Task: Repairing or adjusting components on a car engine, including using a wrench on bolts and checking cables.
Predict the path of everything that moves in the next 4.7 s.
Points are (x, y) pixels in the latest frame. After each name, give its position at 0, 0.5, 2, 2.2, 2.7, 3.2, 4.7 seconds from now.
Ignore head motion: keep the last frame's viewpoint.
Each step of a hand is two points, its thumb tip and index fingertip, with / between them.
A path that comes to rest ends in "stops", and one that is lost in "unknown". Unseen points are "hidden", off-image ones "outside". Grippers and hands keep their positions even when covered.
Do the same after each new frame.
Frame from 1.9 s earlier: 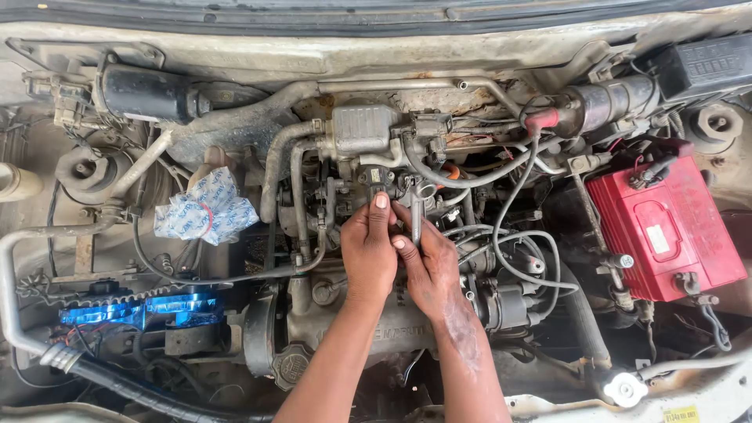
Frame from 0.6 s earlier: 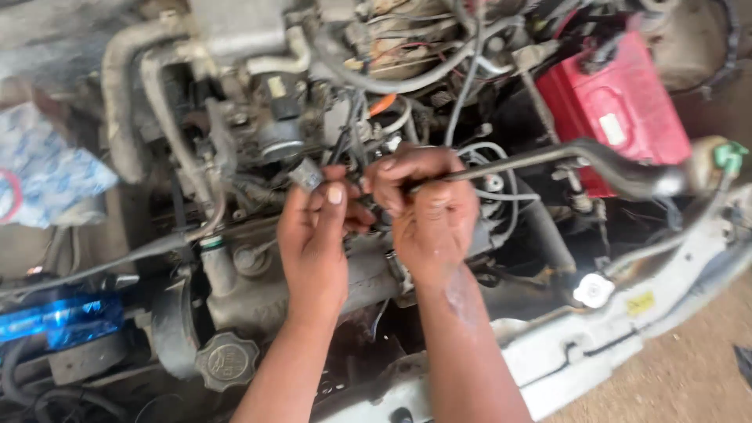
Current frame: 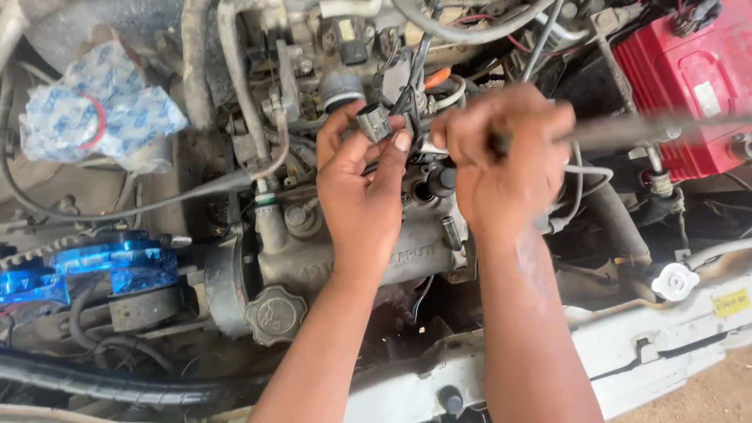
long offset ring wrench: (623, 127) (513, 105) (484, 104) (481, 103) (484, 99) (481, 69) (489, 89)
grey electrical connector plug: (374, 121) (387, 101) (375, 84) (366, 77) (361, 71) (367, 37) (366, 53)
left hand: (400, 135)/(395, 121) (396, 132)/(390, 121) (423, 148)/(386, 95) (422, 148)/(379, 95) (433, 148)/(373, 86) (435, 122)/(380, 73) (392, 66)/(388, 94)
right hand: (562, 149)/(487, 140) (519, 77)/(446, 75) (500, 77)/(425, 65) (495, 79)/(427, 68) (496, 71)/(428, 68) (497, 41)/(429, 43) (475, 63)/(410, 72)

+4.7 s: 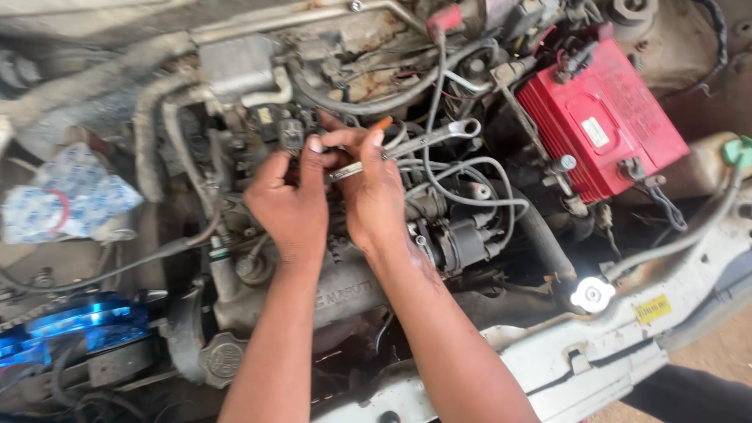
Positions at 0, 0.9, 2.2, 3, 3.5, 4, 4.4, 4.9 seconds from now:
long offset ring wrench: (397, 150) (388, 150) (380, 152) (378, 154) (376, 152) (381, 154) (386, 148) (391, 149)
grey electrical connector plug: (291, 134) (292, 125) (288, 128) (286, 130) (289, 132) (290, 135) (289, 147) (288, 150)
left hand: (314, 141)/(317, 161) (319, 142)/(318, 160) (314, 143)/(315, 151) (313, 144)/(315, 148) (321, 146)/(319, 149) (332, 150)/(322, 154) (335, 160)/(305, 129) (319, 155)/(309, 134)
right hand: (380, 133)/(332, 143) (380, 132)/(332, 140) (375, 134)/(327, 143) (374, 135)/(328, 143) (379, 131)/(333, 144) (386, 134)/(346, 157) (395, 130)/(351, 160) (395, 133)/(353, 156)

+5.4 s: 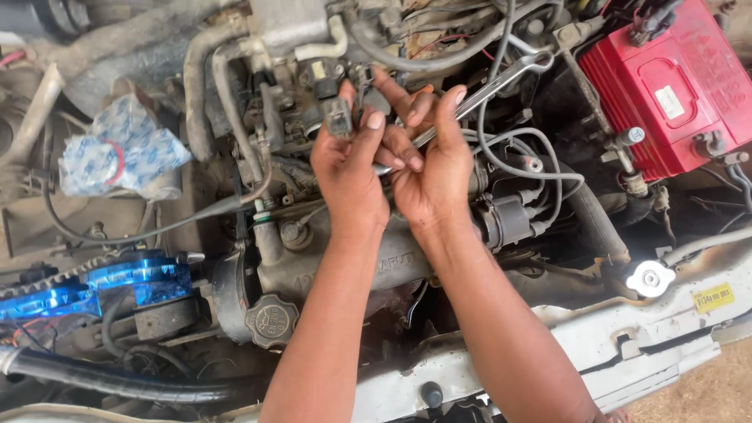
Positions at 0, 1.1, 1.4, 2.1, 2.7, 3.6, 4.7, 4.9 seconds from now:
long offset ring wrench: (464, 108) (452, 145) (453, 150) (461, 143) (534, 126) (585, 144) (540, 101) (531, 85)
grey electrical connector plug: (337, 116) (327, 144) (332, 144) (342, 145) (362, 123) (391, 91) stops
left hand: (378, 119)/(356, 85) (341, 194)/(326, 127) (333, 142)/(366, 100) (360, 126)/(380, 108) (360, 180)/(365, 171) (463, 210)/(467, 133) (453, 245)/(458, 196) (269, 204)/(291, 188)
right hand: (472, 87)/(419, 120) (465, 121)/(422, 145) (463, 124)/(421, 153) (466, 126)/(423, 154) (533, 105)/(465, 118) (621, 128)/(567, 112) (599, 98)/(551, 89) (599, 92)/(552, 86)

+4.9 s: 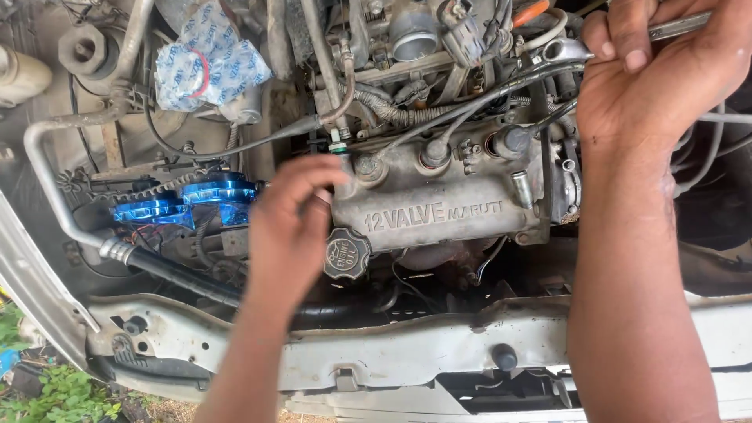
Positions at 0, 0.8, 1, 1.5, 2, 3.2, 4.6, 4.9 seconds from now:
long offset ring wrench: (676, 28) (656, 34) (646, 48) (683, 46) (726, 39) (355, 136) (333, 144) (339, 186)
left hand: (320, 194)/(342, 178) (335, 84)/(333, 51) (332, 74)/(341, 63) (307, 72)/(342, 68) (290, 86)/(344, 75) (361, 77)/(363, 60) (372, 88)/(366, 64) (368, 89)/(363, 59)
right hand: outside/(713, 27) outside/(666, 11) (729, 3)/(642, 16) outside/(657, 22) outside/(661, 8) (342, 172)/(353, 155) (321, 161)/(336, 146) (337, 199)/(342, 185)

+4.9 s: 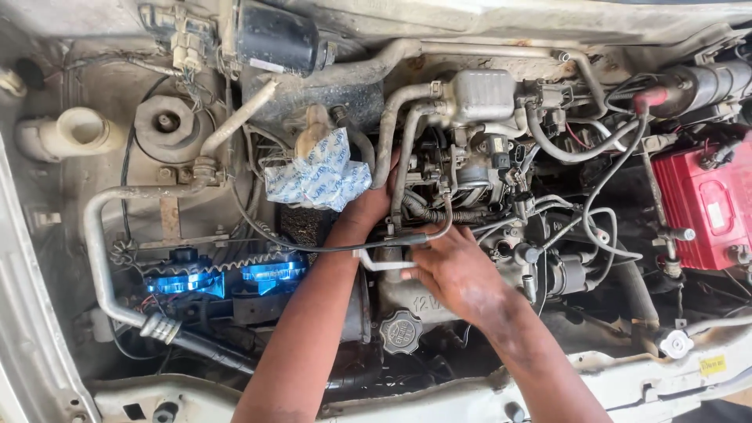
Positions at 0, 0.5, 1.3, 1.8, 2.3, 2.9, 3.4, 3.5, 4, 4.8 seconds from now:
long offset ring wrench: (411, 264) (416, 311) (406, 303) (446, 250) (426, 300) (427, 297) (426, 297) (425, 293) (419, 295) (420, 306)
left hand: (400, 168)/(404, 145) (407, 170)/(408, 148) (408, 175)/(401, 155) (407, 163)/(404, 143) (406, 163)/(406, 145) (405, 166)/(405, 143) (404, 167)/(408, 145) (401, 168)/(407, 144) (399, 159)/(405, 143) (374, 165)/(374, 152)
right hand: (407, 275)/(415, 264) (422, 311)/(423, 299) (405, 307)/(411, 290) (436, 250)/(440, 238) (426, 284)/(419, 273) (430, 287)/(424, 278) (431, 289)/(426, 278) (431, 289)/(425, 278) (428, 290)/(420, 277) (431, 296)/(426, 282)

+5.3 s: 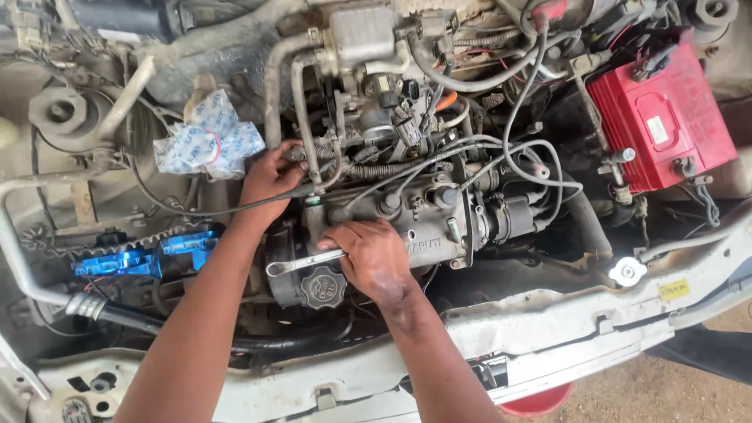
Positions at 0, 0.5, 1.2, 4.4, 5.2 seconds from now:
long offset ring wrench: (329, 256) (321, 267) (498, 362) hidden hidden
left hand: (306, 168)/(301, 147) (304, 207)/(295, 186) (374, 161)/(364, 161) (591, 368)/(567, 291) (298, 407)/(291, 340)
right hand: (343, 253)/(328, 240) (321, 251)/(320, 246) (483, 330)/(473, 319) unknown

